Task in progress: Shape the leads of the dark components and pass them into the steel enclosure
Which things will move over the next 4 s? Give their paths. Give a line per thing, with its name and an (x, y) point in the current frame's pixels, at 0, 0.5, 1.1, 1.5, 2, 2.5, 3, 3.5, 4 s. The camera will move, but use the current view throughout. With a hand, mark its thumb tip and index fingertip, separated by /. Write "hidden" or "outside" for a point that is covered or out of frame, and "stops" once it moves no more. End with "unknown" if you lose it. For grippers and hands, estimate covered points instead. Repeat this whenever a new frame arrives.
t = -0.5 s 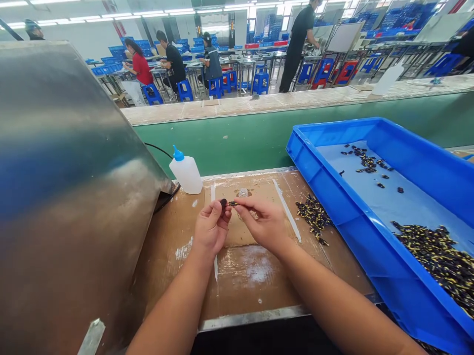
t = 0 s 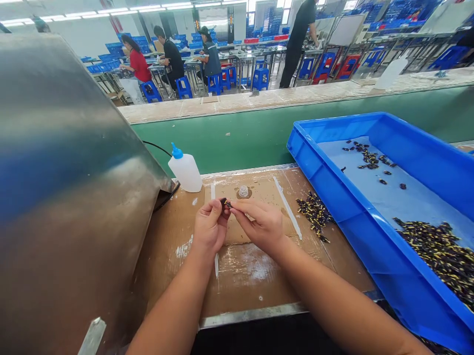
left hand: (221, 202)/(223, 201) (223, 202)/(224, 202) (223, 202)/(224, 202) (226, 203)/(225, 203) (225, 203)/(226, 201) (231, 205)/(232, 200) stops

